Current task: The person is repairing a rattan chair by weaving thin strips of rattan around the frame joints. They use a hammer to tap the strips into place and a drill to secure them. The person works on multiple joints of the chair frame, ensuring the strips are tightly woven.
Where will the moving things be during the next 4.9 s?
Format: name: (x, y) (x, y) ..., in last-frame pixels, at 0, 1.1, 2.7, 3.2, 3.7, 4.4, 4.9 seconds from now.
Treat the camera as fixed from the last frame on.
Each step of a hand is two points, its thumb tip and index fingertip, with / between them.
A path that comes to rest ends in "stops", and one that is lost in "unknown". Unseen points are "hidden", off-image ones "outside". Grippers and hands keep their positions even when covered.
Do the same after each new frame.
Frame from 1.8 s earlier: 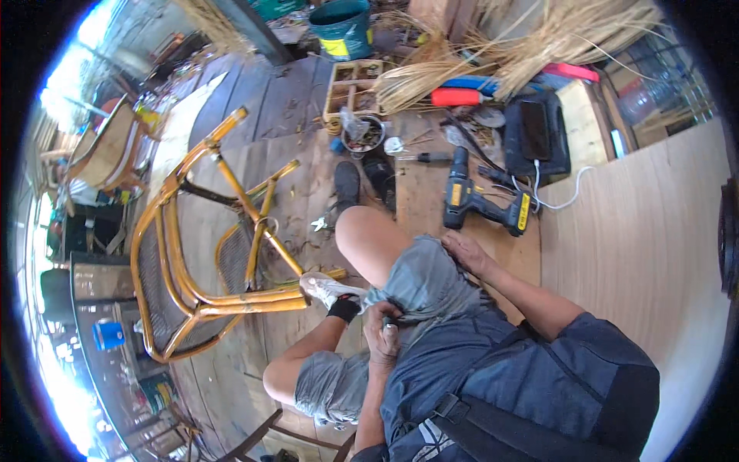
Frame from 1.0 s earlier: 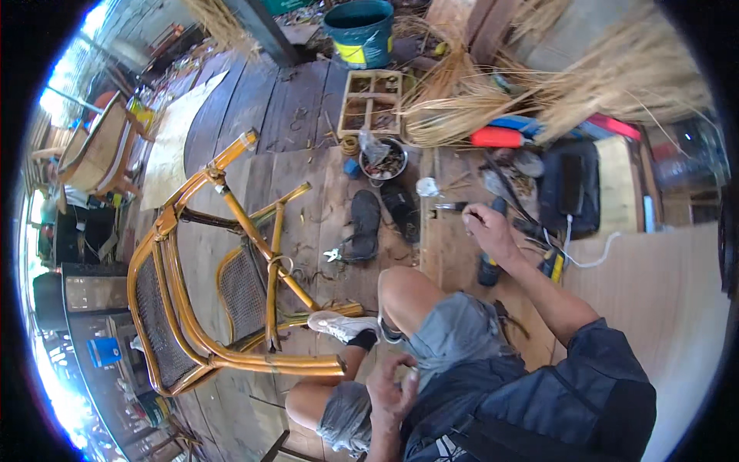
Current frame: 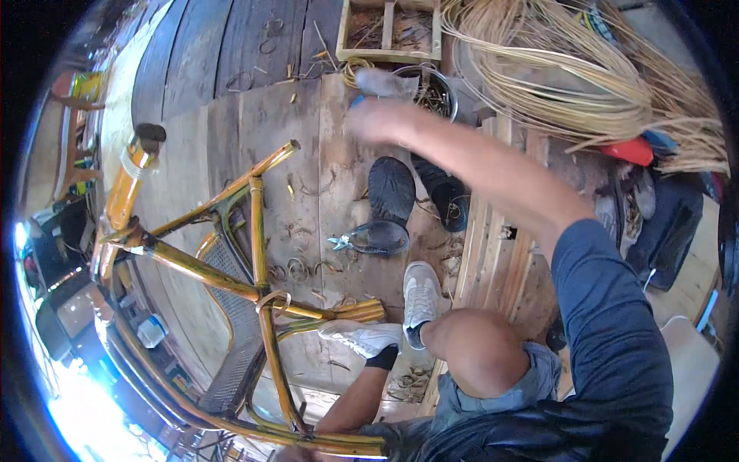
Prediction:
rattan chair: (202, 306) (202, 306) (202, 306) (202, 306) (202, 306) (202, 306) (217, 353)
thin rattan strip: hidden (198, 342) (326, 357) (276, 380) (281, 390) (296, 403) (298, 419)
left hand: (351, 456)/(324, 414) outside (264, 433)/(257, 426) (257, 395)/(253, 387) (255, 407)/(252, 399) (271, 420)/(267, 415) (278, 425)/(275, 424)

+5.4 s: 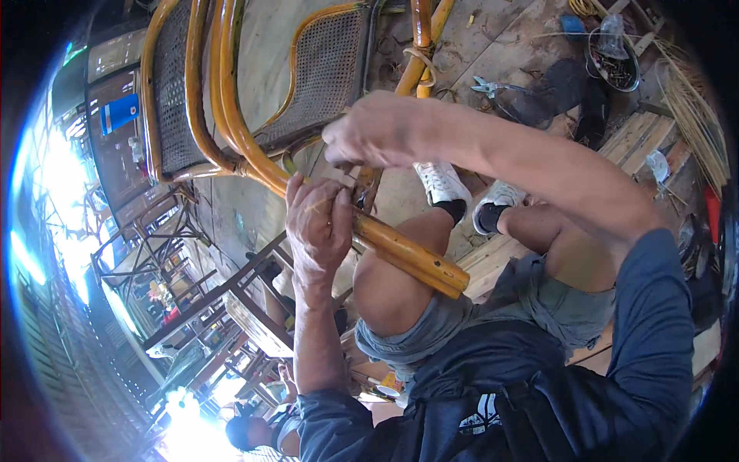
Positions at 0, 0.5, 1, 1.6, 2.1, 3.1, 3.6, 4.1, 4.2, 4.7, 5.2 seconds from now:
rattan chair: (277, 98) (290, 83) (301, 85) (300, 88) (301, 92) (284, 95) (298, 82) (312, 75) (314, 74) (300, 73) (272, 95)
thin rattan strip: (344, 173) (322, 158) (366, 113) (319, 162) (370, 193) (386, 202) (326, 166) (342, 169) (344, 167) (505, 191) (555, 134)
left hand: (342, 190)/(341, 187) (358, 180)/(358, 181) (350, 173)/(355, 179) (349, 172)/(354, 179) (340, 166)/(347, 200) (325, 184)/(338, 197) (339, 192)/(353, 212) (362, 179)/(367, 181) (362, 175)/(369, 182) (357, 170)/(367, 176) (352, 172)/(359, 177)
right hand: (356, 166)/(355, 156) (355, 165)/(344, 156) (399, 184)/(394, 168) (366, 201)/(359, 185) (375, 195)/(382, 210) (425, 227)/(434, 218) (341, 173)/(340, 161) (368, 170)/(359, 164) (359, 168)/(353, 161) (545, 209)/(553, 207) unknown

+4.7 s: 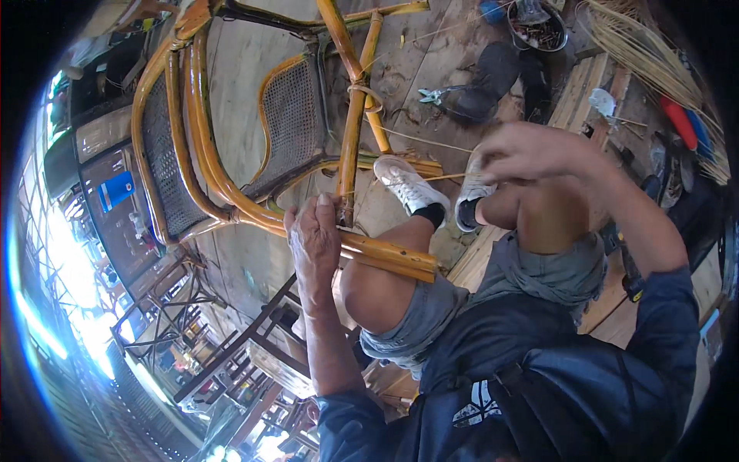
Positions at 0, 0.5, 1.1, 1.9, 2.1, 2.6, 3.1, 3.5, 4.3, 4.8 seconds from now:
rattan chair: (254, 133) (242, 148) (303, 89) (290, 95) (287, 95) (285, 90) (286, 86) (280, 91) (278, 98) (276, 102)
thin rattan strip: (445, 177) (458, 111) (412, 76) (373, 144) (448, 134) (461, 124) (473, 124) (443, 134) (454, 137) (487, 131)
black and yellow cordless drill: (633, 271) (633, 271) (633, 271) (633, 271) (643, 240) (634, 242) (629, 239) stops
hammer with black grip: hidden hidden hidden (592, 281) (592, 281) (592, 281) (543, 264) (576, 271) (569, 262) (564, 257)
left hand: (319, 197)/(333, 201) (317, 200)/(328, 204) (300, 189)/(315, 190) (290, 184)/(305, 186) (296, 188)/(309, 189) (289, 187)/(299, 187) (286, 183)/(298, 182) (299, 197)/(314, 193) (319, 206)/(321, 200) (292, 173)/(301, 178)
right hand: (484, 179)/(496, 176) (622, 23)/(630, 28) (657, 260)/(654, 252) (587, 292)/(596, 281) (641, 245)/(645, 235) (651, 282)/(650, 274) (556, 331)/(563, 323) (588, 318)/(591, 309) (585, 262)/(585, 252) (533, 354)/(530, 349)

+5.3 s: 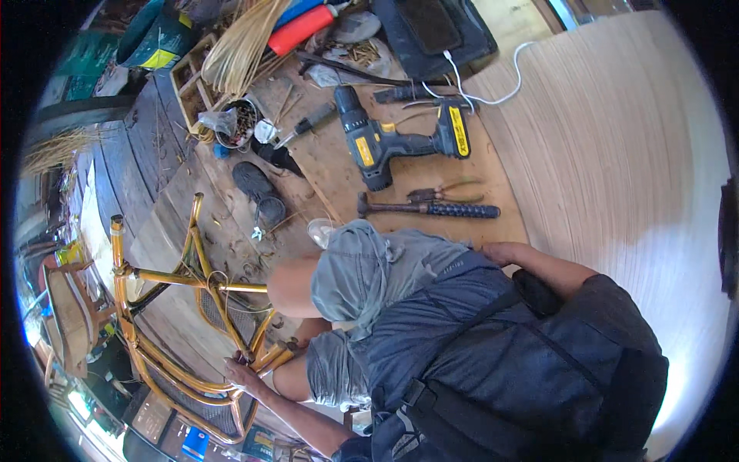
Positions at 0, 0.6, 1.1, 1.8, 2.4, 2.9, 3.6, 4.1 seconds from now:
rattan chair: (185, 329) (189, 328) (183, 328) (245, 369) (229, 362) (224, 379) (184, 323) (185, 324)
thin rattan strip: (240, 303) (275, 235) (266, 260) (229, 332) (228, 326) (228, 322) (263, 248) (256, 246)
left hand: (225, 356)/(238, 353) (233, 361)/(243, 353) (239, 361)/(248, 358) (244, 344)/(247, 346) (232, 333)/(236, 329) (241, 343)/(243, 344) (234, 359)/(245, 354) (230, 357)/(242, 353)
right hand: (484, 268)/(476, 267) (440, 224)/(435, 218) (404, 224)/(395, 217) (292, 206)/(290, 187) (277, 196)/(276, 170) (291, 204)/(278, 185) (317, 268)/(302, 262) (440, 224)/(437, 219)

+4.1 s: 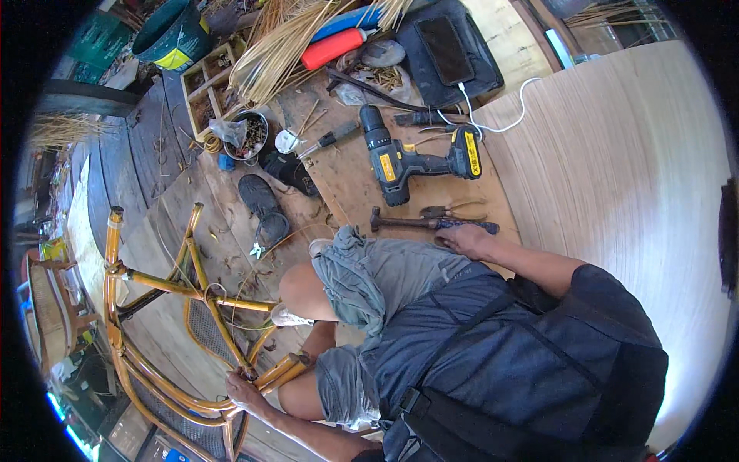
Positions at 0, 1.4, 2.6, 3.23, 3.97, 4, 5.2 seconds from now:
rattan chair: (179, 335) (182, 345) (193, 379) (195, 377) (198, 378) (200, 377) (198, 384)
thin rattan strip: (260, 260) (256, 264) (246, 308) (247, 320) (249, 323) (251, 322) (203, 306)
dark-bladed knife: hidden hidden (246, 220) (204, 265) (214, 268) (215, 268) hidden
right hand: (446, 242)/(443, 238) (464, 246)/(462, 243) (267, 232)/(260, 224) (220, 260)/(216, 256) (226, 274)/(227, 261) (226, 276)/(228, 263) (170, 247)/(165, 259)

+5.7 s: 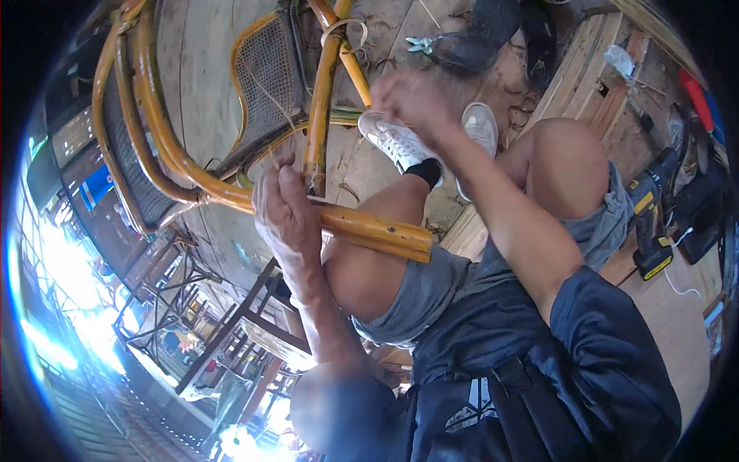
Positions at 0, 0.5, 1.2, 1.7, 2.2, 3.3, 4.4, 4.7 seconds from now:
rattan chair: (225, 115) (230, 112) (231, 105) (220, 112) (212, 118) (227, 83) (226, 99) (224, 102)
thin rattan strip: (277, 106) (316, 177) (324, 176) (327, 197) (279, 194) (420, 65) (310, 199) (348, 183)
left hand: (285, 168)/(290, 158) (274, 167)/(291, 163) (248, 171)/(278, 187) (252, 186)/(282, 190) (287, 204)/(297, 196) (305, 171)/(289, 150) (335, 207)/(294, 158) (301, 187)/(293, 160)
right hand: (375, 90)/(369, 88) (316, 169)/(307, 167) (347, 184)/(350, 189) (358, 200)/(365, 199) (289, 179)/(284, 173) (486, 113)/(489, 93) (337, 185)/(331, 171) (381, 188)/(387, 185)

